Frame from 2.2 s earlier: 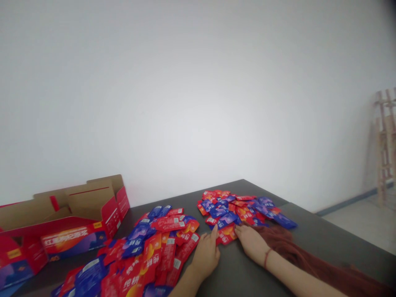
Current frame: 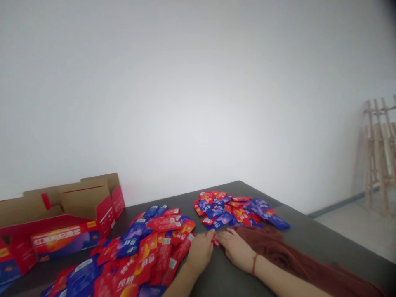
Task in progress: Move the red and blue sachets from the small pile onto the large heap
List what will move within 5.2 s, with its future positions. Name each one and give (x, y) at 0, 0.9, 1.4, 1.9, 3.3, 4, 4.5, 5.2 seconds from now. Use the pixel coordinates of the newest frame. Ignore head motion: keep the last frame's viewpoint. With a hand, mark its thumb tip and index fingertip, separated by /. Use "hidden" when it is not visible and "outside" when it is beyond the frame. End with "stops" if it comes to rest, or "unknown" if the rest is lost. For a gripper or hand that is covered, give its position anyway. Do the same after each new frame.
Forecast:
brown towel: (297, 262) (296, 261) (294, 260) (296, 261) (288, 262) (299, 259) (309, 267) (299, 265)
red sachet: hidden hidden hidden hidden hidden (223, 241) (228, 256) (219, 250)
left hand: (210, 243)/(214, 231) (209, 242)/(214, 235) (206, 248)/(212, 230) (206, 245)/(212, 230) (207, 246)/(213, 230) (222, 237)/(219, 230) (221, 255)/(224, 239) (206, 245)/(211, 244)
right hand: (226, 249)/(212, 240) (224, 243)/(216, 239) (230, 257)/(212, 246) (229, 266)/(209, 248) (218, 272)/(207, 251) (238, 249)/(231, 249) (235, 236)/(233, 240) (229, 244)/(226, 245)

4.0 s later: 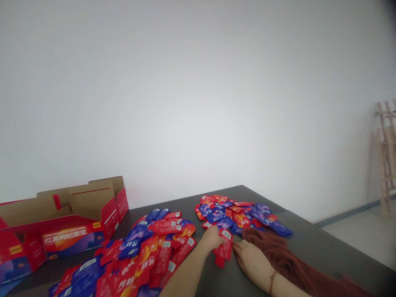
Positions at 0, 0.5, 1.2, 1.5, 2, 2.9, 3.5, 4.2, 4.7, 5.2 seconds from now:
brown towel: (297, 266) (306, 274) (297, 273) (294, 274) (289, 270) (288, 269) (303, 263) (262, 251) stops
red sachet: (223, 247) (228, 262) (219, 255) (218, 255) (214, 256) (213, 257) (197, 232) hidden hidden hidden
small pile of red and blue sachets: (239, 215) (239, 215) (239, 215) (239, 215) (239, 215) (239, 215) (239, 215) (232, 216) (229, 217) (226, 224)
left hand: (223, 242)/(220, 235) (221, 261)/(225, 245) (206, 250)/(212, 249) (207, 250)/(212, 249) (204, 251)/(209, 236) (206, 248)/(211, 242) (197, 239)/(197, 227) (208, 224)/(203, 214) (203, 214)/(196, 209) (214, 219)/(211, 213)
right hand: (238, 256)/(232, 255) (236, 242)/(233, 246) (230, 250)/(226, 250) (229, 260)/(224, 261) (214, 251)/(212, 254) (221, 255)/(213, 255) (242, 246)/(244, 244) (252, 203)/(250, 203) (240, 213)/(242, 209) unknown

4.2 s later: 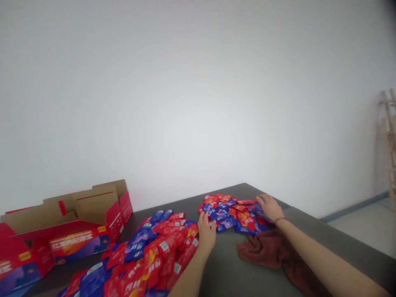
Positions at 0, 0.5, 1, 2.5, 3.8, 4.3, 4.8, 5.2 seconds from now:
brown towel: (288, 260) (288, 260) (288, 260) hidden hidden (272, 256) (315, 288) (324, 287)
small pile of red and blue sachets: (236, 215) (233, 216) (230, 223) (232, 234) (246, 237) (247, 239) (242, 239) (240, 226)
left hand: (212, 224)/(207, 215) (206, 214)/(199, 209) (218, 218)/(215, 213) (223, 206)/(221, 207) (221, 202)/(221, 201) (226, 239)/(224, 227) (225, 237)/(215, 227) (225, 252)/(220, 237)
right hand: (256, 201)/(254, 202) (244, 212)/(246, 207) unknown

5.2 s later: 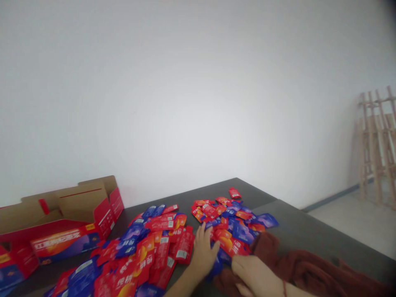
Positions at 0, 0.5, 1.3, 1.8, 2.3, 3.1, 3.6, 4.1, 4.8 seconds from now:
brown towel: (300, 269) (297, 265) (287, 264) (285, 267) (285, 268) (289, 263) (292, 262) (290, 261) (287, 262)
left hand: (216, 243)/(211, 230) (219, 257)/(218, 245) (205, 259)/(202, 258) (205, 255)/(206, 256) stops
right hand: (238, 285)/(236, 281) (236, 250)/(225, 243) (224, 246)/(218, 245) (220, 280)/(206, 272) (211, 273)/(206, 279) (233, 262)/(222, 251) (227, 256)/(219, 248) (230, 262)/(217, 255) (219, 267)/(209, 269)

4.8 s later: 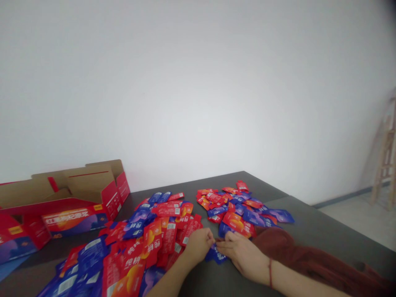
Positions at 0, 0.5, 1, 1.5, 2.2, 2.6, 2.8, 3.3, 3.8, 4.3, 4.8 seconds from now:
brown towel: (303, 260) (304, 261) (312, 257) (313, 259) (320, 262) (311, 260) (307, 260) (313, 259) (302, 263) (301, 256) (309, 255)
blue sachet: (220, 252) (226, 246) (227, 247) (226, 250) (232, 241) (228, 256) (220, 255) (229, 249) (235, 243) (230, 248) (234, 248)
left hand: (211, 241)/(212, 243) (212, 241)/(212, 243) (212, 241)/(212, 243) (211, 237)/(212, 239) (219, 248)/(218, 248) (211, 248)/(216, 248) (210, 240)/(215, 240) (212, 246)/(216, 245) (213, 251)/(215, 250) (213, 251)/(217, 248) (211, 251)/(217, 246)
right hand: (226, 257)/(216, 258) (230, 270)/(216, 270) (248, 249)/(237, 252) (245, 252)/(234, 244) (245, 243)/(237, 242) (237, 254)/(231, 254) (223, 254)/(219, 256) (244, 256)/(239, 261) (229, 272)/(218, 270) (237, 265)/(221, 253) (256, 254)/(243, 243)

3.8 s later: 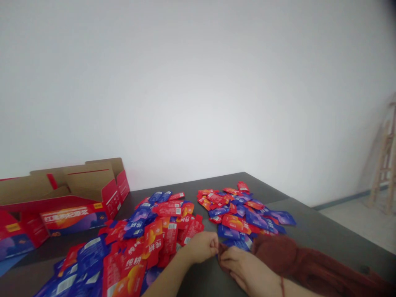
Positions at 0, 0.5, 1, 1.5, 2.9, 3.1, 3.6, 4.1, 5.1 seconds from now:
brown towel: (306, 266) (304, 259) (312, 258) (312, 260) (324, 264) (321, 267) (305, 264) (303, 262) (314, 261)
blue sachet: (238, 244) (232, 249) (237, 249) (238, 252) (182, 237) stops
red and orange sachet: (236, 224) (236, 224) (236, 224) (236, 224) (238, 271) (231, 250) (217, 258) (228, 251) (232, 256)
left hand: (214, 252)/(217, 251) (214, 252)/(218, 249) (213, 252)/(219, 247) (237, 266)/(240, 246) (232, 274)/(230, 252) (223, 253)/(217, 242) (206, 258)/(215, 251) (210, 261)/(212, 254) (212, 260)/(212, 256)
right hand: (231, 274)/(220, 271) (239, 266)/(223, 254) (259, 255)/(245, 245) (247, 247)/(238, 246) (245, 224)/(245, 227) (240, 232)/(236, 234) (225, 263)/(216, 261) (223, 266)/(216, 265) (242, 250)/(231, 249)

